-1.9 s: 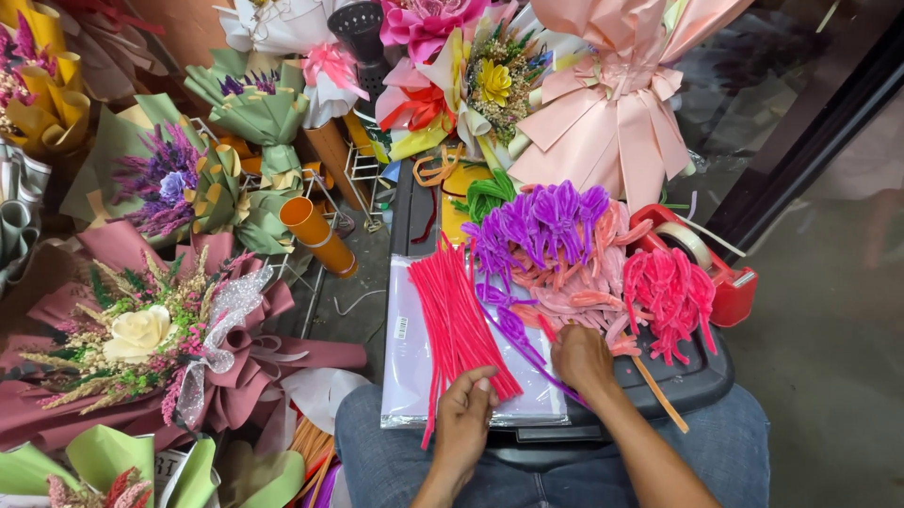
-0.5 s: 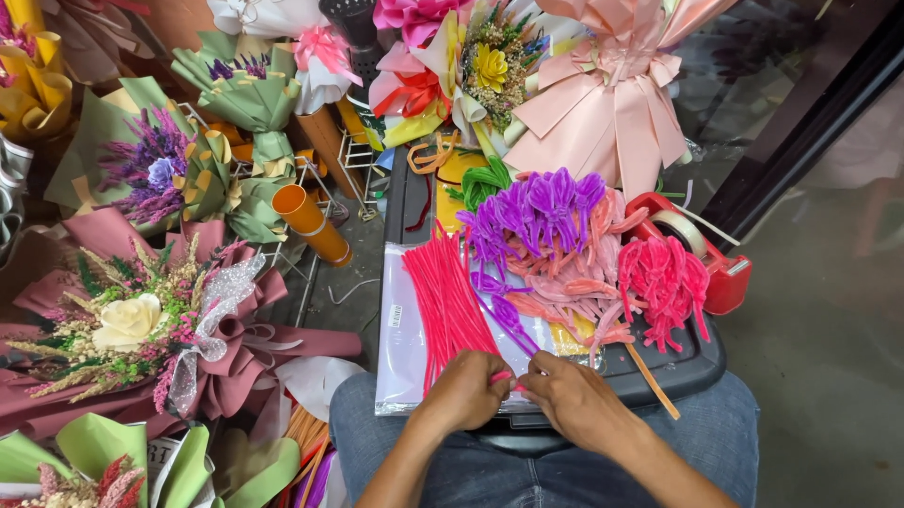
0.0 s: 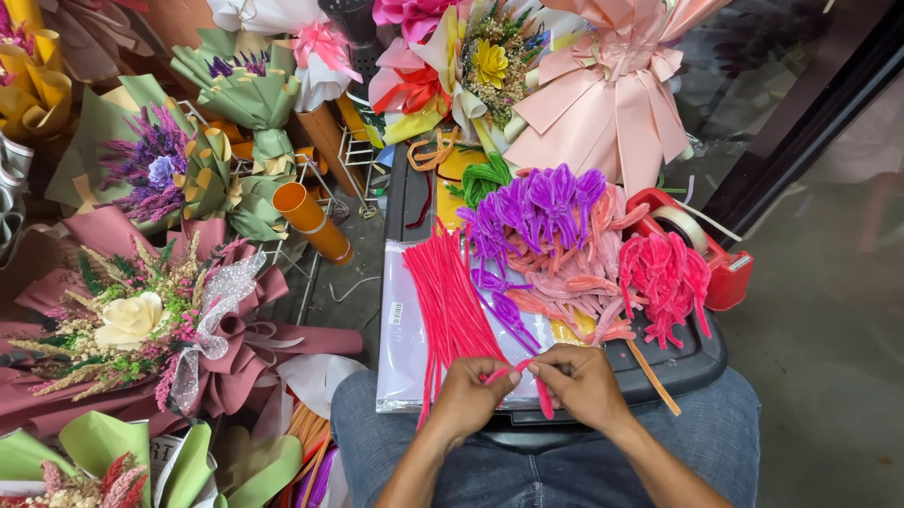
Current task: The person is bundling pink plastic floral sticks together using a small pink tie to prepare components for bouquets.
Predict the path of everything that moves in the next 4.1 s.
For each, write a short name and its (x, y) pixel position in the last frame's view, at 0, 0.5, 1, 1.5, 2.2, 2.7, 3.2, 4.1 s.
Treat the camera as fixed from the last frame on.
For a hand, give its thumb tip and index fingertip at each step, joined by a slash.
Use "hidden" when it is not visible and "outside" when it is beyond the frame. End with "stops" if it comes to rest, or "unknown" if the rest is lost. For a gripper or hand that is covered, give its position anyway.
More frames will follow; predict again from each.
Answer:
bunch of short pink pipe cleaners: (524, 368) (518, 381) (496, 368) (498, 367) (486, 403) (440, 395) (452, 383) (463, 373)
long pink pipe cleaner: hidden hidden hidden hidden hidden (449, 284) (498, 307) (520, 367)
left hand: (515, 381)/(515, 391) (521, 386)/(523, 395) (505, 377)/(512, 383) (507, 369)/(510, 380) (493, 387)/(499, 406) (428, 379)/(444, 385) (438, 369)/(453, 368) (466, 357)/(474, 362)
right hand: (534, 372)/(530, 376) (524, 366)/(518, 369) (515, 403)/(500, 350) (517, 379)/(520, 382) (507, 426)/(505, 448) (445, 310)/(459, 309) (486, 315)/(487, 321) (520, 374)/(511, 370)

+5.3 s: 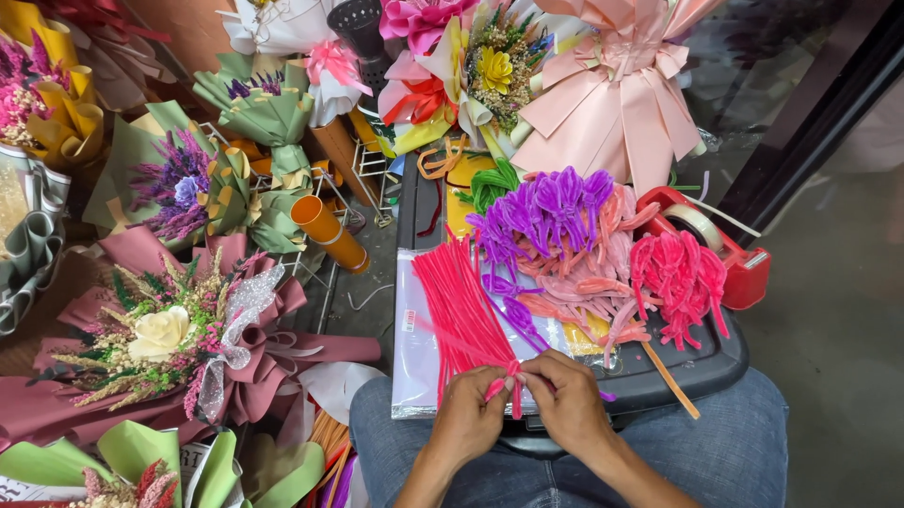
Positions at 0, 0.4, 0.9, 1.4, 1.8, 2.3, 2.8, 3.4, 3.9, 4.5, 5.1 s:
bunch of short pink pipe cleaners: (510, 381) (512, 390) (517, 402) (503, 422) (501, 417) (520, 417) (510, 391) (520, 392) (519, 394) (516, 405) (505, 400)
long pink pipe cleaner: (508, 370) (511, 375) (519, 385) (501, 406) (501, 406) (516, 394) (513, 371) (517, 374) (516, 374) (516, 381) (543, 379)
left hand: (508, 387)/(517, 384) (507, 398)/(508, 409) (518, 401)/(502, 431) (502, 366)/(523, 366) (497, 391)/(495, 398) (472, 368)/(482, 375) (500, 374)/(504, 366) (510, 395)/(525, 384) (509, 392)/(526, 376) (515, 385)/(521, 385) (511, 402)/(523, 398)
right hand: (525, 378)/(519, 376) (519, 384)/(510, 379) (523, 387)/(517, 390) (510, 411)/(506, 417) (514, 415)/(505, 418) (534, 398)/(525, 398) (519, 385)/(514, 387) (527, 384)/(516, 378) (527, 384)/(520, 382) (524, 394)/(510, 380) (597, 338)/(586, 331)

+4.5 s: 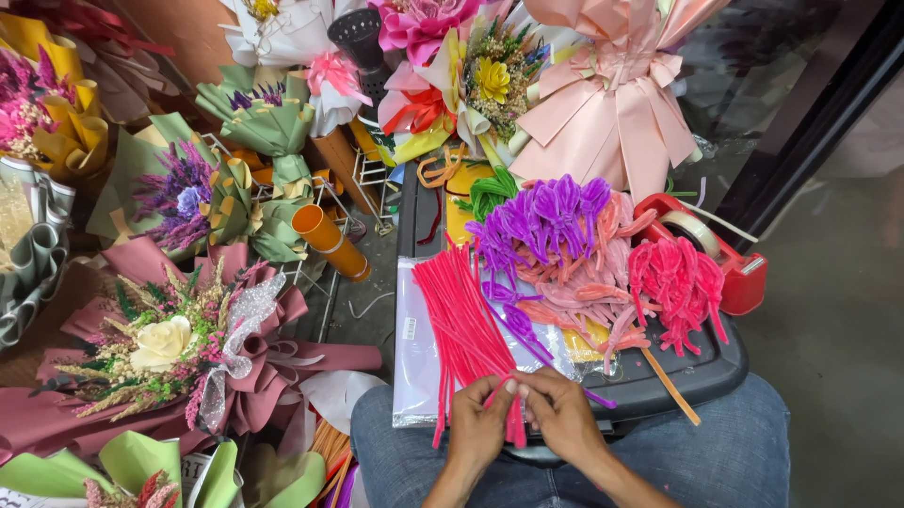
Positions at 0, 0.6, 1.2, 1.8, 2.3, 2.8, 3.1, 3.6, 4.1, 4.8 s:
bunch of short pink pipe cleaners: (513, 406) (501, 401) (521, 428) (532, 419) (546, 412) (537, 412) (499, 403) (500, 396) (494, 402) (510, 403)
long pink pipe cleaner: (513, 382) (539, 380) (537, 384) (556, 376) (557, 359) (552, 357) (537, 351) (514, 354) (508, 370) (520, 378)
left hand: (511, 386)/(517, 386) (508, 404)/(520, 399) (523, 432)/(535, 435) (534, 424)/(549, 419) (545, 416)/(551, 426) (536, 421)/(551, 430) (504, 402)/(518, 406) (497, 405)/(495, 409) (501, 402)/(500, 419) (508, 410)/(515, 413)
right hand: (521, 396)/(506, 382) (592, 339)/(582, 332) (538, 327)/(523, 324) (585, 300)/(576, 309) (567, 321)/(567, 338) (564, 329)/(562, 349) (526, 381)/(520, 389) (511, 378)/(523, 396) (517, 402)/(505, 388) (529, 400)/(534, 415)

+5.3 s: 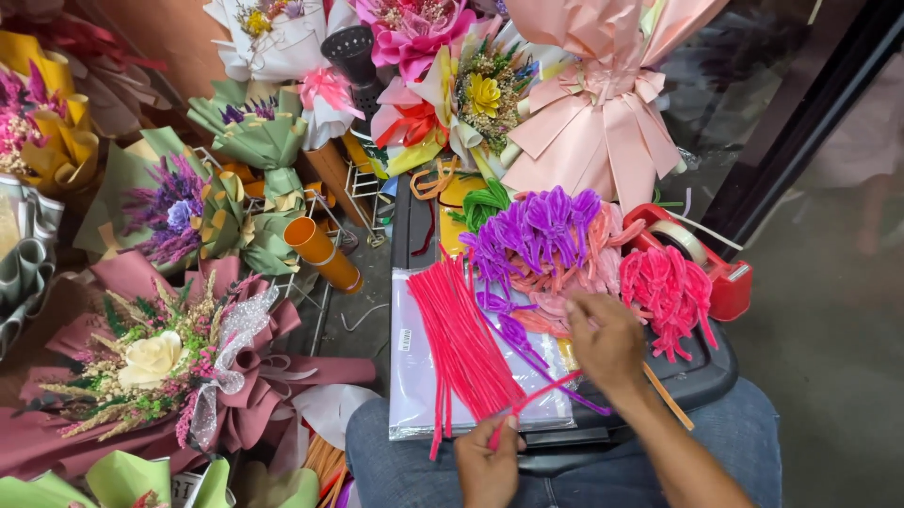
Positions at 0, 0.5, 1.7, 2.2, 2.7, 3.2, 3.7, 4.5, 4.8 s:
bunch of short pink pipe cleaners: (501, 428) (546, 449) (538, 422) (538, 421) (532, 419) (527, 409) (534, 410) (534, 400) (532, 399)
long pink pipe cleaner: (538, 394) (561, 385) (532, 383) (536, 375) (534, 370) stops
left hand: (510, 422)/(518, 424) (552, 432)/(560, 432) (519, 408)/(523, 416) (531, 425)/(536, 430) (527, 416)/(538, 427) (526, 427)/(530, 443) (533, 421)/(539, 442) (519, 415)/(529, 423) (524, 414)/(534, 417)
right hand: (574, 311)/(577, 305) (567, 350)/(538, 371) (538, 410)/(546, 420) (535, 397)/(540, 407) (532, 396)/(533, 399) (532, 395)/(537, 400) (536, 387)/(536, 397) (536, 403)/(535, 399) (539, 402)/(534, 397)

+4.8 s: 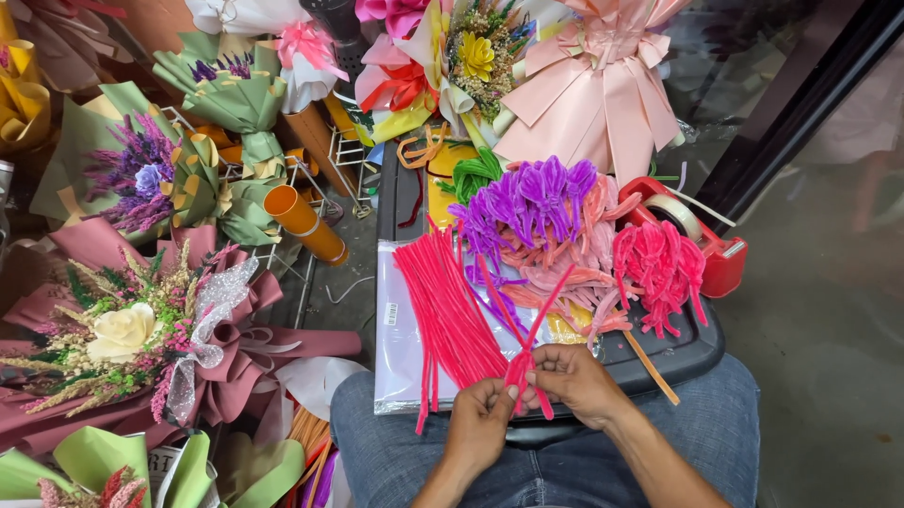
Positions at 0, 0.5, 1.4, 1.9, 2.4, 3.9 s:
left hand: (514, 391)/(525, 395) (512, 392)/(519, 398) (520, 402)/(527, 419) (514, 399)/(527, 420) (520, 407)/(522, 406) (518, 398)/(525, 401)

